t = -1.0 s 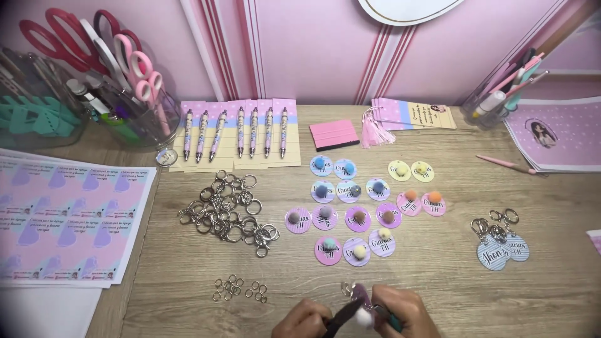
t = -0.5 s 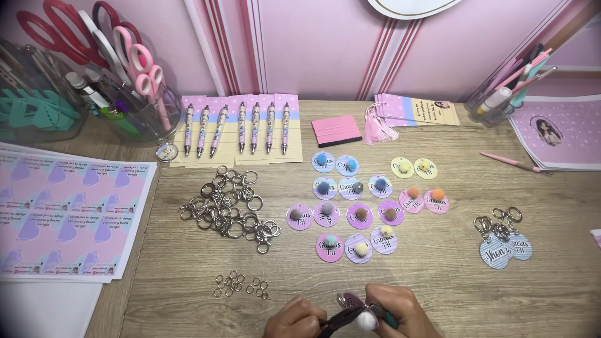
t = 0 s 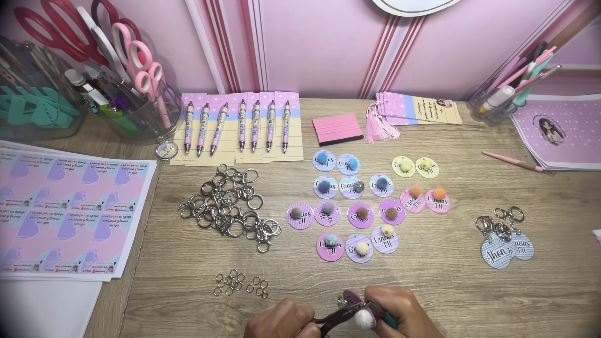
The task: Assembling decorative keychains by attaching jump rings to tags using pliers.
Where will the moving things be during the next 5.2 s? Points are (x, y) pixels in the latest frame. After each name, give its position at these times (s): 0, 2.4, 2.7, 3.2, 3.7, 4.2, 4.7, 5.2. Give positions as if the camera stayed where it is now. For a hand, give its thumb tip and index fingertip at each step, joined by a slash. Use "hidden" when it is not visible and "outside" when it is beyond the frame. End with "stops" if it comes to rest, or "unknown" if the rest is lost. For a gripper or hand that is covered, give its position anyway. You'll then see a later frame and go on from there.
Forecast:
black pliers: (332, 320) (296, 312) (338, 301) (332, 315) (332, 326) (330, 331) (324, 331) (320, 333)
teal-handled pliers: (378, 311) (392, 320) (385, 316) (388, 311) (383, 317) (376, 325) (371, 330) (372, 322)
pink Isabela keychain with white pompom: (357, 308) (361, 319) (359, 313) (362, 313) (361, 320) (353, 323) (345, 326) (349, 328)
left hand: (308, 311)/(306, 337) (314, 330)/(297, 330) (357, 311)/(352, 304) (319, 309)/(314, 318) (319, 312)/(306, 330) (316, 314)/outside (308, 317)/(303, 336) (305, 317)/outside
right hand: (361, 313)/(379, 319) (374, 308)/(401, 322) (377, 303)/(391, 312) (383, 298)/(395, 310) (364, 304)/(386, 314) (359, 318)/(378, 320) (351, 324)/(370, 328) (352, 313)/(371, 317)

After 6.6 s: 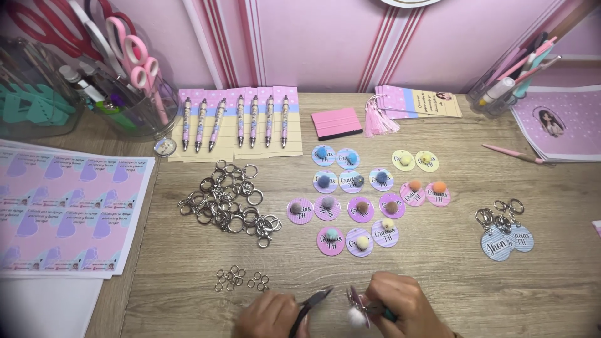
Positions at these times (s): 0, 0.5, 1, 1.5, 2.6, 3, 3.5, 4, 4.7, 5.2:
black pliers: (305, 308) (294, 295) stops
teal-handled pliers: (381, 311) (372, 309) (375, 309) (375, 304) (376, 309) (375, 310) (375, 309) (374, 309) (379, 281) (406, 279)
pink Isabela keychain with white pompom: (358, 309) (348, 300) (350, 298) (343, 297) (354, 317) (358, 318) (357, 311) (361, 320) (353, 303) (368, 290)
left hand: (303, 308)/(294, 314) (361, 320)/(348, 304) (330, 307)/(346, 306) (329, 307)/(344, 302) (344, 304)/(341, 308) (342, 305)/(347, 308) (341, 305)/(342, 304) (338, 303)/(348, 310) (328, 289)/(326, 292) (326, 281)/(325, 260)
right hand: (366, 304)/(380, 312) (358, 299)/(373, 308) (369, 297)/(372, 295) (366, 288)/(376, 290) (366, 297)/(362, 290) (376, 303)/(358, 287) (370, 295)/(343, 272) (371, 292)/(346, 284) (369, 292)/(342, 268) (377, 291)/(374, 274)

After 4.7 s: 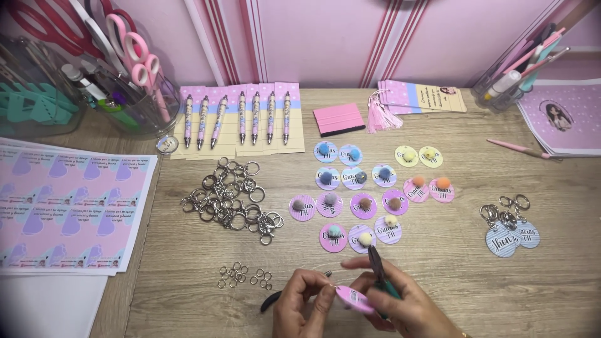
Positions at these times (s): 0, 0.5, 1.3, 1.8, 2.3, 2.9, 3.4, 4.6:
teal-handled pliers: (381, 277) (409, 275) (425, 294) (413, 272) (485, 233) (366, 299) (361, 312) (379, 307)
pink Isabela keychain with white pompom: (354, 299) (368, 285) (355, 294) (374, 310) (469, 263) (477, 259) stops
left hand: (329, 285)/(328, 288) (327, 276)/(327, 255) (335, 236)/(364, 233) (382, 271)/(393, 238) unknown
right hand: (371, 287)/(344, 264) (379, 287)/(376, 270) (390, 287)/(390, 279) (389, 278)/(391, 268) (469, 238)/(477, 233) (356, 294)/(341, 280) (346, 302)/(328, 290) (374, 297)/(385, 296)

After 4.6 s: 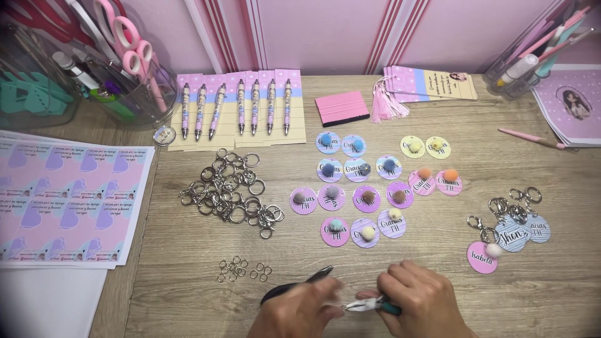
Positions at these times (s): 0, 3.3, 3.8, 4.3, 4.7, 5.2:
black pliers: (299, 284) hidden hidden hidden (316, 297) (318, 295)
teal-handled pliers: (380, 304) (366, 306) (366, 303) (385, 292) (410, 279) (399, 274)
small silver jump ring: (344, 306) hidden hidden (355, 296) (379, 276) (368, 273)
right hand: (375, 294)/(387, 294) (348, 298)/(374, 307) (349, 305)/(369, 310) (363, 274)/(391, 289) (402, 275)/(416, 281) (398, 269)/(408, 274)

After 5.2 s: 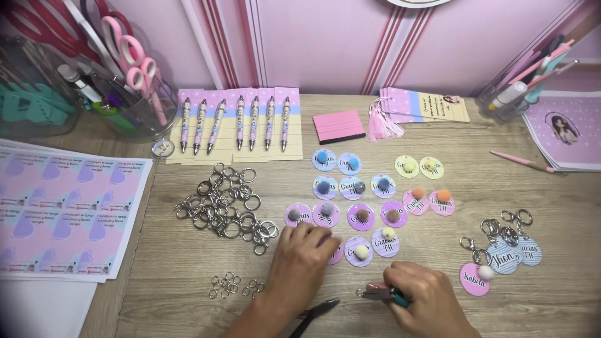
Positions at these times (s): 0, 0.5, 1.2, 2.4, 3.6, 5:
teal-handled pliers: (391, 295) (390, 297) (385, 310) (381, 324) (379, 299) (366, 311)
pink round Gracias tag: (333, 253) (327, 251) (340, 304) (354, 331) (339, 297) (327, 328)
mint pompom: (329, 241) (329, 241) (329, 241) (329, 241) hidden (326, 316)
small silver jump ring: (360, 293) (358, 295) (357, 307) (355, 333) (343, 300) (333, 321)
left hand: (326, 250)/(339, 234) (343, 264)/(317, 233) (342, 307)/(344, 293) outside/(356, 327) (305, 266)/(304, 246) (326, 330)/(322, 310)
right hand: (390, 290)/(399, 295) (384, 292)/(397, 297) (356, 316)/(397, 314) (358, 337)/(383, 333) (367, 281)/(389, 294) (366, 311)/(367, 305)

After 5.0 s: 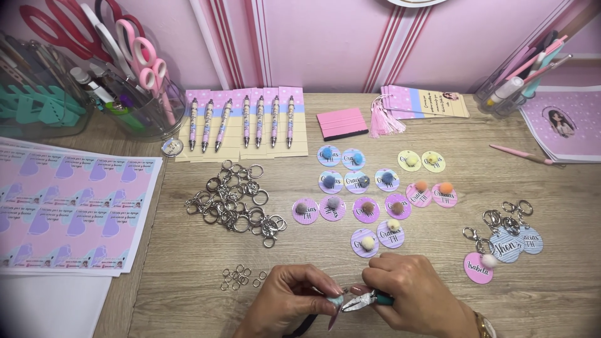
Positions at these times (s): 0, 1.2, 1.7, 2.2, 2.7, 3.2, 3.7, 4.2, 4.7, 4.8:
black pliers: (305, 324) (305, 324) (305, 324) (305, 324) (305, 324) (299, 295) (327, 313) (329, 318) (336, 323) (337, 324)
teal-handled pliers: (373, 298) (377, 289) (379, 283) (379, 284) (390, 284) (400, 281) (398, 286) (395, 287) (394, 300) (395, 300)
pink round Gracias tag: (335, 315) (342, 297) (342, 291) (341, 301) (354, 295) (366, 291) (364, 299) (367, 307) (376, 313) (377, 313)
mint pompom: (335, 300) (333, 297) (335, 290) (336, 302) (350, 305) (361, 299) (362, 309) (362, 316) (366, 327) (368, 327)
small silver jump ring: (341, 308) (344, 295) (345, 290) (344, 294) (355, 296) (366, 292) (365, 301) (364, 305) (368, 315) (369, 315)
silver key ring with clasp: hidden (258, 210) (325, 263) (334, 279) (330, 300) (350, 297) (353, 299) (346, 297) (350, 307) (353, 312)
left hand: (335, 314)/(331, 295) (252, 222)/(257, 223) (314, 244)/(312, 248) (326, 257)/(324, 261) (314, 289)/(321, 291) (298, 309)/(290, 297) (322, 313)/(312, 312) (312, 303)/(301, 325) (323, 310)/(313, 328) (323, 311)/(311, 331)
right hand: (372, 297)/(374, 292) (363, 273)/(385, 277) (372, 270)/(388, 273) (387, 284)/(386, 275) (370, 270)/(394, 277) (380, 259)/(411, 268) (376, 265)/(411, 273) (379, 275)/(404, 277) (374, 283)/(393, 292) (373, 283)/(394, 292)

